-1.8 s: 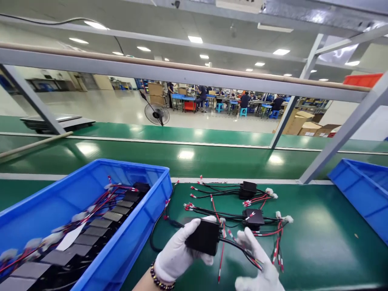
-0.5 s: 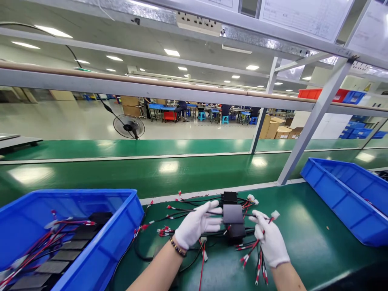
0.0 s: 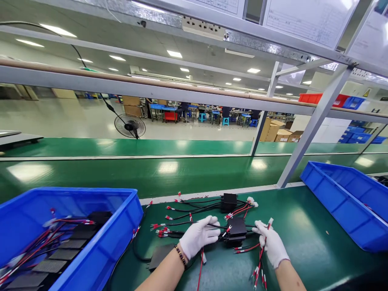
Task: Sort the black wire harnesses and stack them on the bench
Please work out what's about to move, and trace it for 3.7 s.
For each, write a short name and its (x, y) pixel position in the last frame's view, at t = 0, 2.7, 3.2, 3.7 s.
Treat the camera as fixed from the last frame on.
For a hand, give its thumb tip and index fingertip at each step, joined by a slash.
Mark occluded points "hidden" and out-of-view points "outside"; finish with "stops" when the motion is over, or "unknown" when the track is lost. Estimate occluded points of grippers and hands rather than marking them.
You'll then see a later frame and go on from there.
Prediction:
black box wire harness: (236, 226) (226, 211) stops
left hand: (212, 216)/(216, 220) outside outside (140, 279)/(151, 279)
right hand: (259, 222)/(256, 224) (178, 283)/(182, 285) (178, 259)/(183, 260) unknown

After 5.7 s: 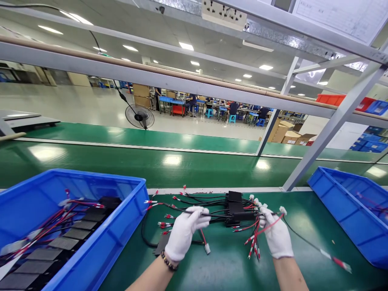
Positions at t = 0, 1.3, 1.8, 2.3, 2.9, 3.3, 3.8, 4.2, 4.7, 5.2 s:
black box wire harness: (162, 244) (171, 248) (192, 277) (230, 264) (233, 269) (237, 267) (242, 271) (247, 250) (237, 208) (241, 208)
left hand: (201, 209)/(202, 210) (161, 264)/(170, 237) (197, 281)/(197, 274) unknown

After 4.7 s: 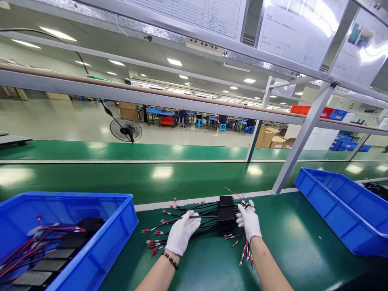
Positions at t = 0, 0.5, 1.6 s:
left hand: (190, 213)/(193, 212) (194, 214)/(196, 213) (193, 213)/(198, 222)
right hand: (238, 203)/(240, 210) (247, 202)/(249, 203) (255, 210)/(253, 226)

